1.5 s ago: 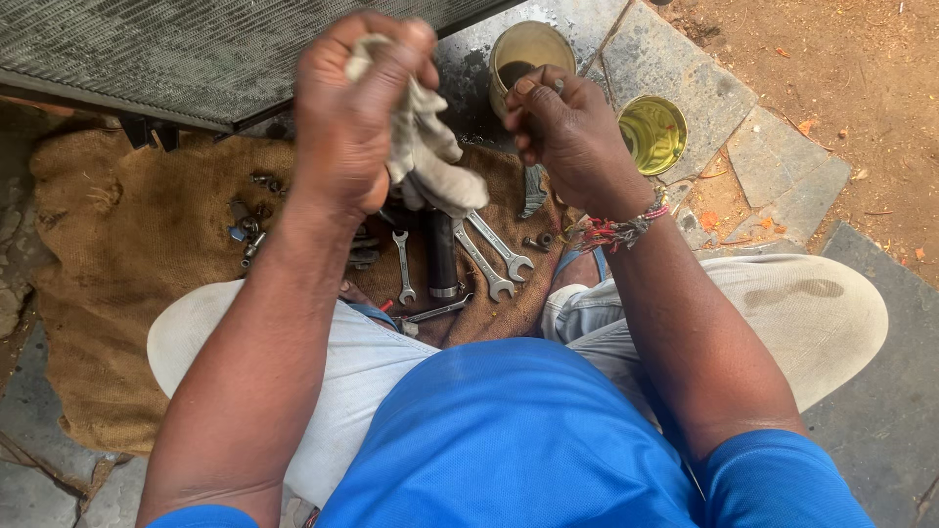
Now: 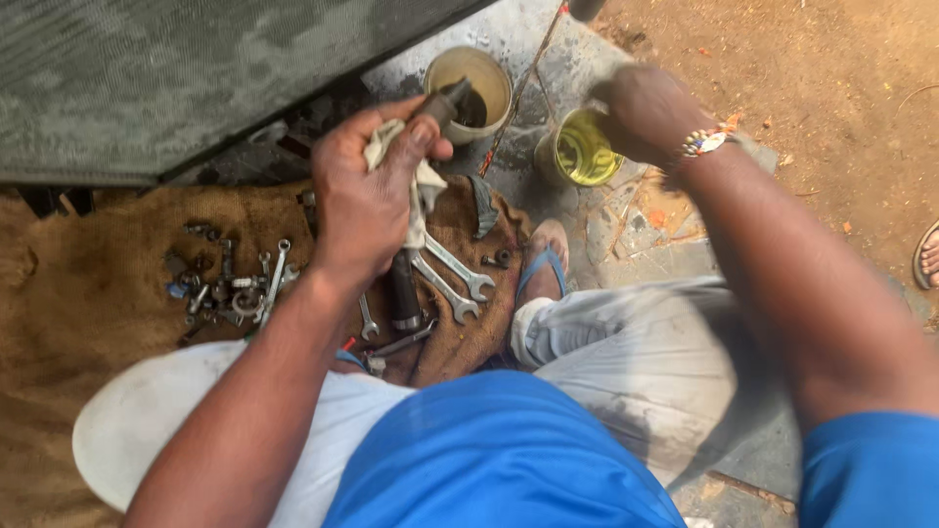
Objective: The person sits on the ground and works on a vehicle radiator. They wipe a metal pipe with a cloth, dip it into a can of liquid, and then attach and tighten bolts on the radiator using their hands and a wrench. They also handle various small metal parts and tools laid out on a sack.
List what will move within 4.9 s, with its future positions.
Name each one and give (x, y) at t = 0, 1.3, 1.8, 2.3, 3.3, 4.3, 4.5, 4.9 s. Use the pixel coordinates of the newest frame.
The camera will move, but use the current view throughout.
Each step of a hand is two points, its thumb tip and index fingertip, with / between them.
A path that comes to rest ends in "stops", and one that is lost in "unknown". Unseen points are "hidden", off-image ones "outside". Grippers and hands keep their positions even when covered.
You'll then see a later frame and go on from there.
dirty off-white cloth: (406, 173) (404, 187) (371, 207) (359, 208) (370, 230) (363, 222) (357, 223) (366, 215)
metal bolt with cylindrical sleeve: (442, 107) (438, 128) (431, 156) (414, 155) (400, 143) (411, 146) (405, 142) (412, 152)
left hand: (426, 131)/(430, 107) (426, 144)/(433, 123) (426, 186)/(423, 137) (413, 183)/(408, 134) (385, 150)/(397, 137) (401, 175)/(398, 126) (399, 177)/(397, 131) (405, 171)/(402, 145)
right hand: (594, 113)/(593, 102) (622, 161)/(604, 148) (526, 160)/(479, 107) (468, 187)/(434, 143) (469, 171)/(417, 122) (476, 163)/(450, 154) (499, 136)/(468, 127) (476, 164)/(434, 138)

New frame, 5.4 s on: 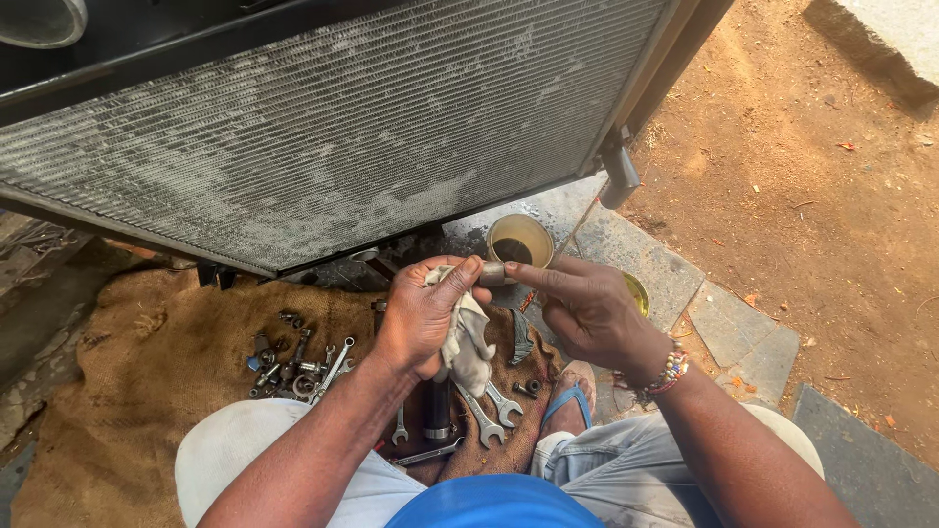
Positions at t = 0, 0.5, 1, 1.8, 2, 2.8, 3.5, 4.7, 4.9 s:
dirty off-white cloth: (465, 334) (456, 327) (460, 327) (455, 310) (456, 306) (462, 317) (464, 323) (467, 300) (490, 180)
metal bolt with cylindrical sleeve: (491, 273) (485, 260) (484, 259) (494, 255) (495, 253) (611, 87) outside outside outside
left hand: (473, 263)/(482, 271) (465, 256)/(472, 262) (457, 254)/(467, 258) (486, 273)/(479, 247) (489, 271)/(482, 246) (500, 279)/(494, 268) (493, 250)/(494, 239) (576, 137)/(573, 128) outside
right hand: (553, 301)/(513, 267) (544, 285)/(515, 244) (535, 283)/(506, 250) (557, 280)/(519, 251) (552, 275)/(535, 234) (491, 299)/(481, 264) outside outside outside

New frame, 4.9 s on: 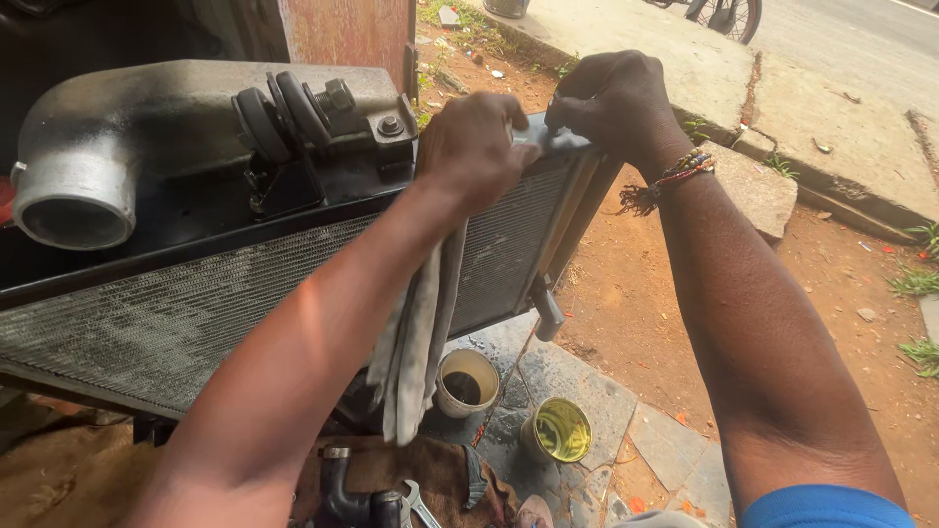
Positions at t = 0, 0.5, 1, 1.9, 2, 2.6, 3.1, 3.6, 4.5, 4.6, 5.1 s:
dirty off-white cloth: (420, 315) (443, 274) (439, 270) (441, 266) (440, 266) (442, 264) (439, 262) (437, 269) stops
metal bolt with cylindrical sleeve: (558, 122) (551, 124) (549, 109) (546, 109) (546, 109) (549, 108) (550, 105) (547, 109) (548, 105) (549, 110) (544, 119)
left hand: (533, 153)/(522, 134) (567, 125)/(543, 98) (552, 128)/(541, 106) (545, 125)/(542, 113) (544, 125)/(543, 109) (545, 125)/(538, 110) (543, 128)/(539, 120) (540, 129)/(536, 122) stops
right hand: (556, 107)/(558, 102) (555, 107)/(562, 97) (553, 91)/(546, 79) (541, 94)/(574, 91) (539, 98)/(572, 87) (545, 97)/(562, 91) (564, 103)/(566, 100) (547, 103)/(549, 80) (535, 102)/(549, 86) (548, 109)/(560, 102) (539, 109)/(558, 109)

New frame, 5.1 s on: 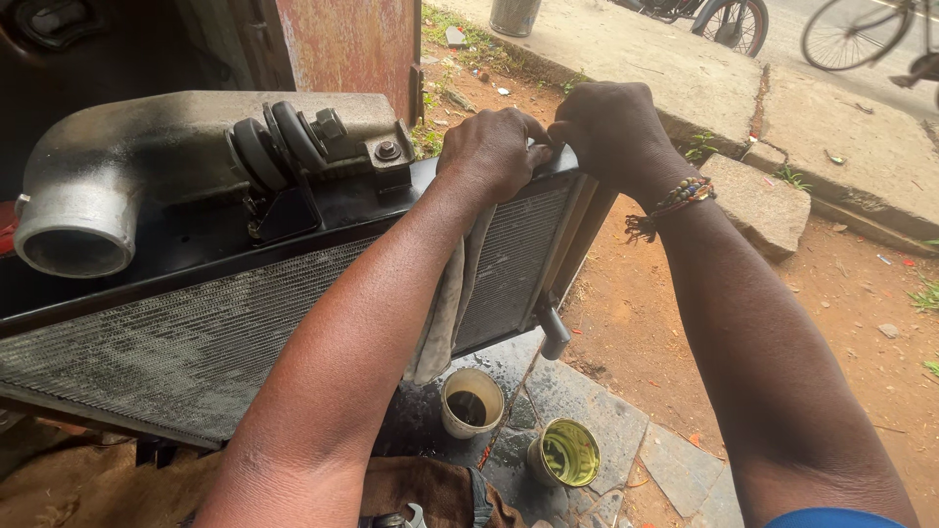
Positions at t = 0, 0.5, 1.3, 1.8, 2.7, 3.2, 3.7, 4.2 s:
dirty off-white cloth: (449, 293) (445, 287) (451, 287) (465, 289) (478, 293) (494, 293) (503, 301) (456, 295)
metal bolt with cylindrical sleeve: (555, 144) (552, 135) (537, 140) (535, 144) (545, 147) (541, 145) (534, 155) (476, 144)
left hand: (549, 160)/(545, 149) (545, 162)/(545, 153) (531, 170)/(523, 139) (533, 171)/(532, 152) (544, 162)/(543, 147) (542, 164)/(538, 146) (533, 174)/(532, 162) (458, 139)/(438, 146)
right hand: (550, 134)/(568, 134) (646, 128)/(634, 136) (628, 226)/(629, 206) (616, 231)/(615, 211) (614, 236)/(613, 217) (623, 229)/(625, 208) (619, 230)/(622, 206) (585, 226)/(569, 230)

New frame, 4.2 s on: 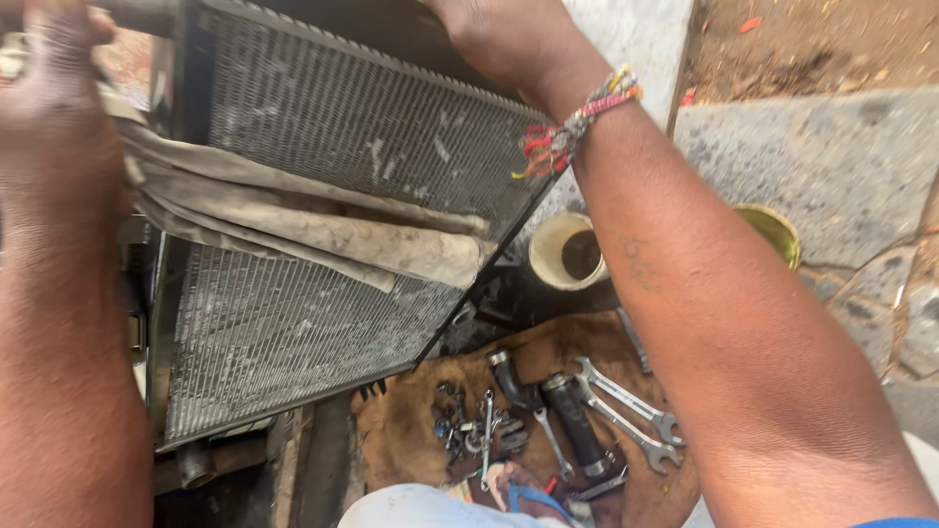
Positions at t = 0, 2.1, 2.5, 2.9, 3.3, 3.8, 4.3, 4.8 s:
dirty off-white cloth: (301, 213) (333, 361) (322, 392) (311, 398) (293, 395) (316, 364) (319, 358) (313, 371)
left hand: (60, 52)/(98, 61) (242, 380)/(270, 367) (279, 368)/(304, 348) (269, 378)/(293, 366) (266, 373)/(289, 366) (320, 379)/(279, 360) (323, 361)/(295, 346) (309, 373)/(288, 360)
right hand: outside/(423, 6) (399, 320)/(366, 283) (310, 372)/(302, 365) (292, 380)/(294, 378) (274, 372)/(265, 394) (328, 355)/(335, 342) (338, 373)/(325, 356) (329, 364)/(329, 354)

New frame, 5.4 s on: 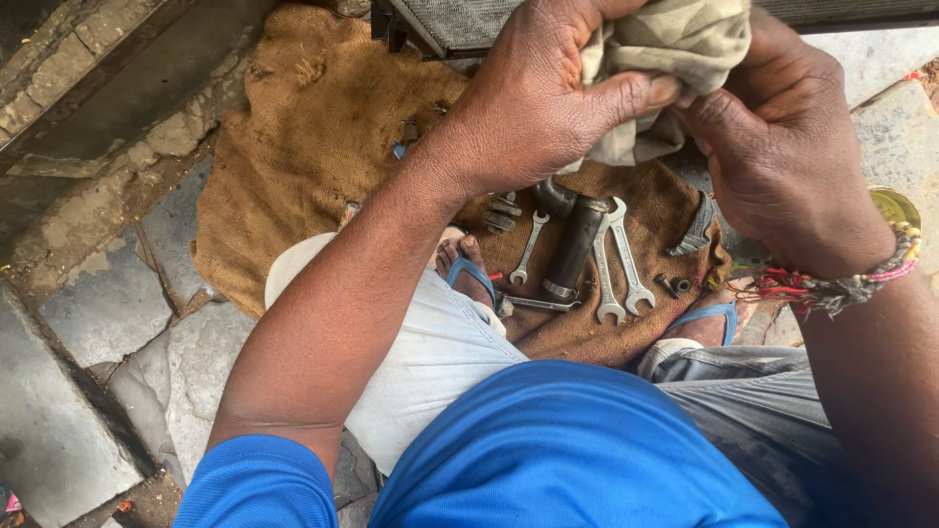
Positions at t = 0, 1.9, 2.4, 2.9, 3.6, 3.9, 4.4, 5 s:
dirty off-white cloth: (660, 66) hidden (653, 135) (651, 115) (592, 135) (587, 231) (552, 276) hidden
right hand: (678, 88)/(661, 35) (793, 111)/(762, 99) (723, 92)/(726, 113) (669, 127)/(660, 99) (749, 34)/(747, 29) unknown

